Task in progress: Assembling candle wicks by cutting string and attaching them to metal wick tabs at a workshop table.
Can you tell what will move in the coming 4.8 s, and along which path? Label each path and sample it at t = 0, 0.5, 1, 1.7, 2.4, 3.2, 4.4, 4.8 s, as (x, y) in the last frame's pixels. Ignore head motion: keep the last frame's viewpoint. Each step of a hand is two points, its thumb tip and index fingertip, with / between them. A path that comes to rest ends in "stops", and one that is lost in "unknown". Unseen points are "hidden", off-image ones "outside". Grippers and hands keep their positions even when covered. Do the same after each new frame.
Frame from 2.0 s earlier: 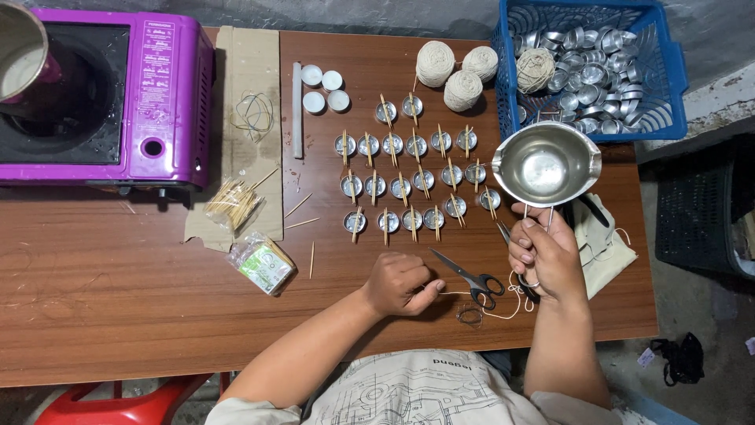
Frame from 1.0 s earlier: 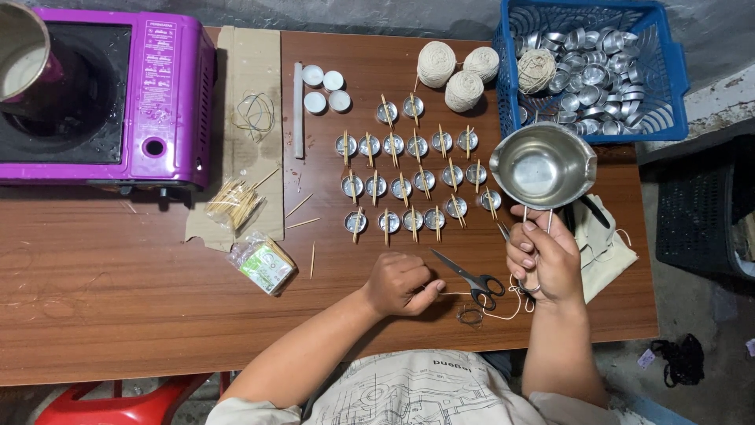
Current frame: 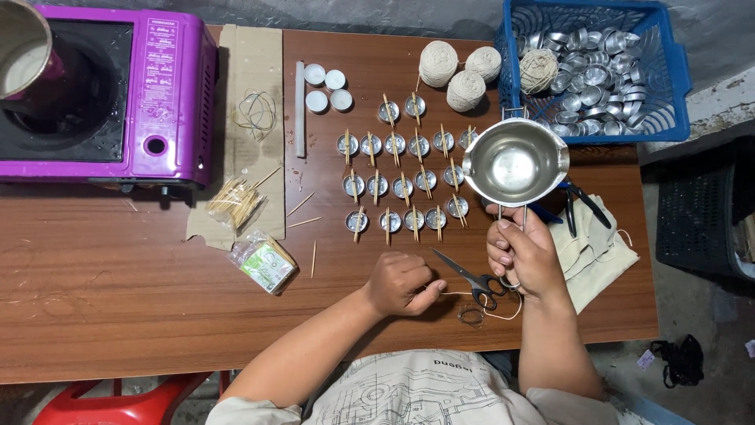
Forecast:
stainless steel pouring pot with wire handle: (516, 164) (514, 163) (512, 163) (512, 163) (511, 163) (497, 163) (469, 166) (468, 167)
right hand: (500, 224)/(488, 208) (500, 223)/(488, 208) (498, 222)/(486, 208) (498, 223)/(486, 208) (498, 222)/(485, 208) (490, 223)/(476, 209) (464, 224)/(450, 212) (462, 225)/(449, 212)

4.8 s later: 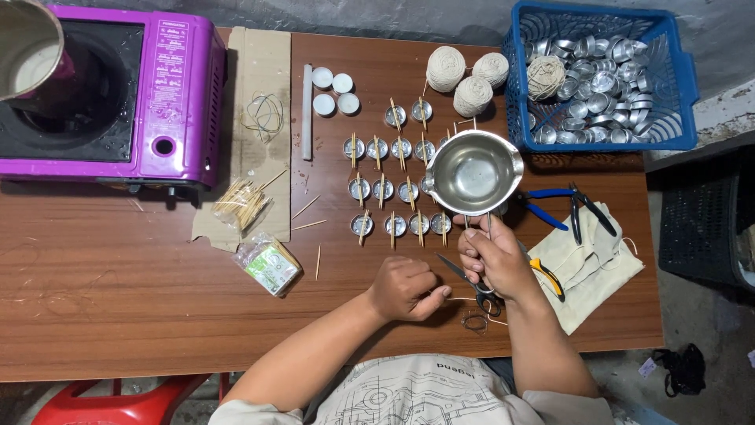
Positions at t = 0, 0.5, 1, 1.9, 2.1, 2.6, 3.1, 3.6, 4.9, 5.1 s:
stainless steel pouring pot with wire handle: (474, 174) (476, 173) (475, 174) (472, 174) (467, 172) (444, 170) (435, 169) (434, 170) (441, 169) (441, 168)
right hand: (467, 232)/(455, 219) (470, 231)/(457, 219) (470, 231)/(456, 219) (470, 232)/(456, 220) (464, 231)/(450, 217) (444, 227)/(431, 217) (438, 225)/(425, 215) (436, 225)/(423, 216) (442, 225)/(429, 215) (443, 222)/(430, 213)

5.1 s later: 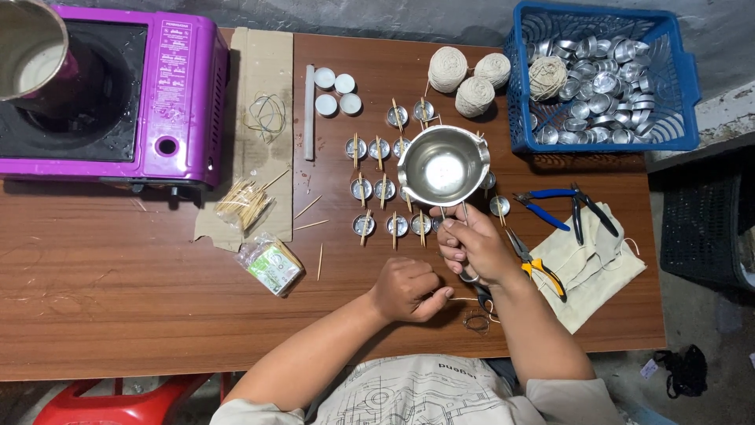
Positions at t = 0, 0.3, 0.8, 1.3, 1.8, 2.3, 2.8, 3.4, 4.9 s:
stainless steel pouring pot with wire handle: (444, 168) (431, 163) (412, 163) (410, 163) (412, 163) (438, 167) (557, 199) (562, 207) (566, 209)
right hand: (446, 222)/(433, 213) (436, 219)/(423, 211) (420, 217)/(406, 210) (418, 218)/(405, 211) (420, 218)/(405, 209) (449, 224)/(433, 212) (547, 258)/(533, 241) (548, 261)/(535, 244) (548, 260)/(538, 246)

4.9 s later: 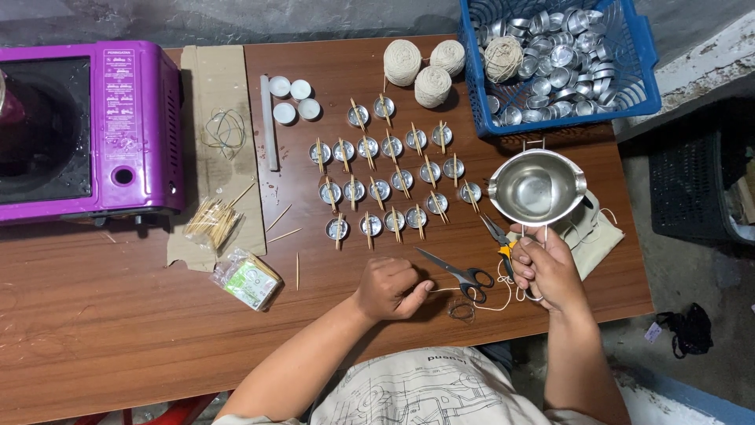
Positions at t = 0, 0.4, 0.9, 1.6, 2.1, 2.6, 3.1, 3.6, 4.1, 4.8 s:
stainless steel pouring pot with wire handle: (536, 188) (537, 187) (531, 188) (507, 194) (498, 193) (495, 192) (496, 193) (497, 193) (490, 196) (468, 203)
right hand: (524, 241)/(514, 227) (524, 240)/(514, 227) (524, 242)/(511, 228) (501, 248)/(488, 234) (494, 247)/(482, 234) (492, 246)/(480, 233) (492, 247)/(480, 234) (493, 246)/(481, 233) (488, 251)/(475, 238) (471, 259)/(457, 247)

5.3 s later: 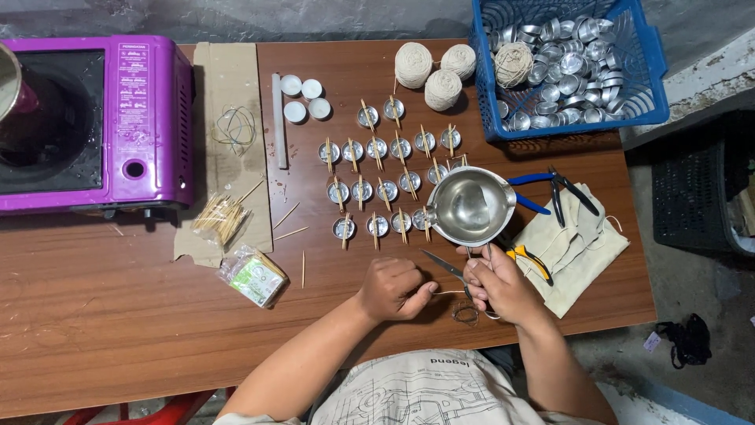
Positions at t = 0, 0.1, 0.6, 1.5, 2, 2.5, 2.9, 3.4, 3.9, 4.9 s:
stainless steel pouring pot with wire handle: (471, 207) (471, 207) (471, 206) (462, 204) (457, 203) stops

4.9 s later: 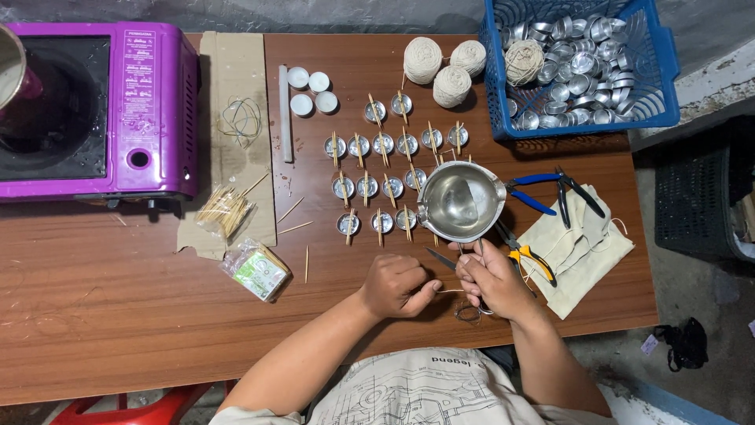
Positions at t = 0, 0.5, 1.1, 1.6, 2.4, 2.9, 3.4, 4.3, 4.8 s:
stainless steel pouring pot with wire handle: (461, 202) (454, 202) (435, 203) (430, 203) (431, 203) (433, 202) (431, 196) (392, 196) (384, 196)
left hand: (437, 283)/(415, 289) (438, 282)/(414, 290) (437, 281)/(414, 290) (436, 281)/(415, 289) (437, 281)/(414, 290) (437, 280)/(413, 289) (436, 284)/(413, 291) (440, 310)/(418, 312) (439, 312)/(418, 311)
right hand: (465, 258)/(449, 249) (461, 257)/(444, 247) (444, 259)/(429, 249) (440, 257)/(428, 251) (442, 257)/(428, 251) (443, 258)/(428, 248) (444, 254)/(428, 245) (415, 249)/(404, 246) (409, 248)/(398, 247)

